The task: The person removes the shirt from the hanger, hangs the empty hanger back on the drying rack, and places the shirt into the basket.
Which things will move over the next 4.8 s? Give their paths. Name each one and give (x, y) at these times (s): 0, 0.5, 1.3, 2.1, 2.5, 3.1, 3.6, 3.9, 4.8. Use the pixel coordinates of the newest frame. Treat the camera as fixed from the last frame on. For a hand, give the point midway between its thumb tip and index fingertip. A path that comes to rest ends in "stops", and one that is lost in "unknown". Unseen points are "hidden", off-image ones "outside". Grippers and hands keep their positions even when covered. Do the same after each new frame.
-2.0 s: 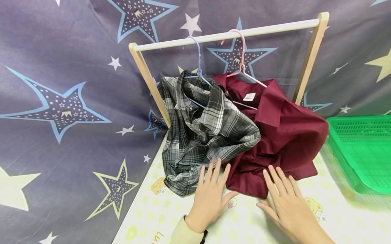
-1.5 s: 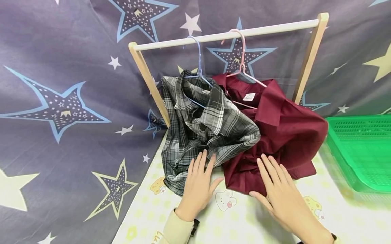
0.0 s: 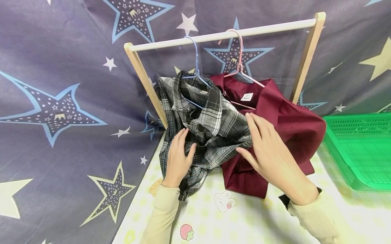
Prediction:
black and grey plaid shirt: (199, 133) (199, 133) (197, 133) (195, 133) (194, 134) (194, 133) (196, 130) (197, 132) (204, 144)
blue wire hanger: (199, 91) (199, 91) (198, 91) (197, 92) (196, 92) (195, 91) (199, 84) (202, 88) (211, 111)
left hand: (186, 136) (176, 128) (160, 118) (158, 115) stops
right hand: (235, 131) (232, 127) (227, 121) (224, 117) (223, 116) (226, 111) (232, 107) (235, 113) (247, 132)

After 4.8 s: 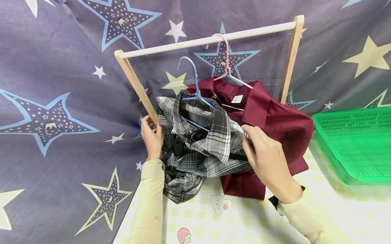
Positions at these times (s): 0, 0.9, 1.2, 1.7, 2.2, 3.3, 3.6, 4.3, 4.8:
black and grey plaid shirt: (197, 146) (203, 161) (205, 163) (206, 168) (207, 168) (210, 168) stops
blue wire hanger: (199, 113) (209, 138) (212, 142) (214, 149) (213, 150) (214, 152) (213, 153) stops
left hand: (151, 119) (149, 121) (146, 123) (164, 134) (182, 144) (194, 144) (200, 143) (204, 140) (205, 141)
right hand: (236, 133) (251, 156) (253, 159) (255, 164) (256, 164) (257, 163) (255, 163) (249, 164) (247, 157)

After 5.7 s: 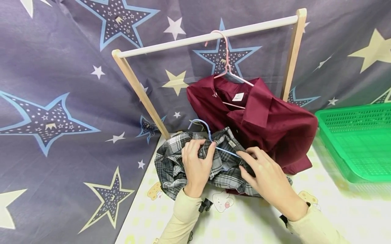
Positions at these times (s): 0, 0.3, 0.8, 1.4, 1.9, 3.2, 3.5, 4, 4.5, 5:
blue wire hanger: (211, 157) (206, 156) (204, 155) (196, 153) (191, 150) (190, 149) (193, 151) (196, 152) (201, 153) (209, 152)
left hand: (206, 142) (202, 141) (199, 137) (191, 137) (186, 135) (185, 136) (188, 138) (190, 139) (195, 144) (192, 145)
right hand: (234, 159) (241, 162) (243, 165) (250, 169) (256, 171) (262, 167) (248, 160) (240, 161) (245, 159) (257, 160)

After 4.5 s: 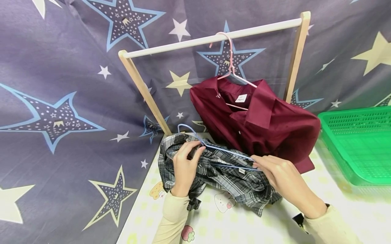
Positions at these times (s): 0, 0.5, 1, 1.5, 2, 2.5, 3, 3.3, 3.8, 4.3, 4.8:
blue wire hanger: (204, 153) (212, 152) (221, 151) (231, 149) (234, 146) (235, 144) (235, 141) (234, 142) (231, 142) (229, 141) (226, 140)
left hand: (198, 144) (195, 145) (192, 146) (188, 144) (185, 144) (183, 145) (182, 147) (177, 143) (162, 129) (151, 118) (151, 113)
right hand: (247, 159) (260, 160) (273, 160) (286, 160) (290, 157) (293, 157) (291, 157) (289, 158) (286, 157) (283, 156) (276, 156)

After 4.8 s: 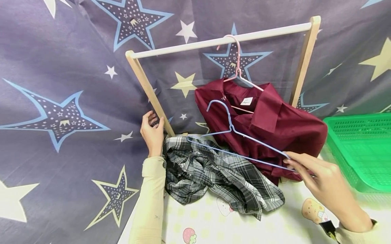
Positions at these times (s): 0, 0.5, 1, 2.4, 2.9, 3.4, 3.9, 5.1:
blue wire hanger: (232, 142) (229, 137) (222, 122) (209, 91) (208, 95) stops
right hand: (283, 160) (277, 155) (268, 143) (245, 113) (242, 119) (234, 123) (210, 145) (198, 166)

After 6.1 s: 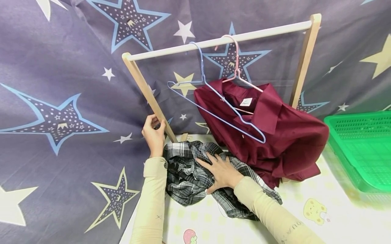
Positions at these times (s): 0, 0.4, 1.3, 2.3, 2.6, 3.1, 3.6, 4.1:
black and grey plaid shirt: (214, 178) (214, 179) (214, 184) (219, 188) (225, 186) (237, 186) (252, 185) (268, 186)
right hand: (196, 175) (196, 177) (196, 181) (203, 179) (210, 178) (222, 177) (236, 176) (256, 176)

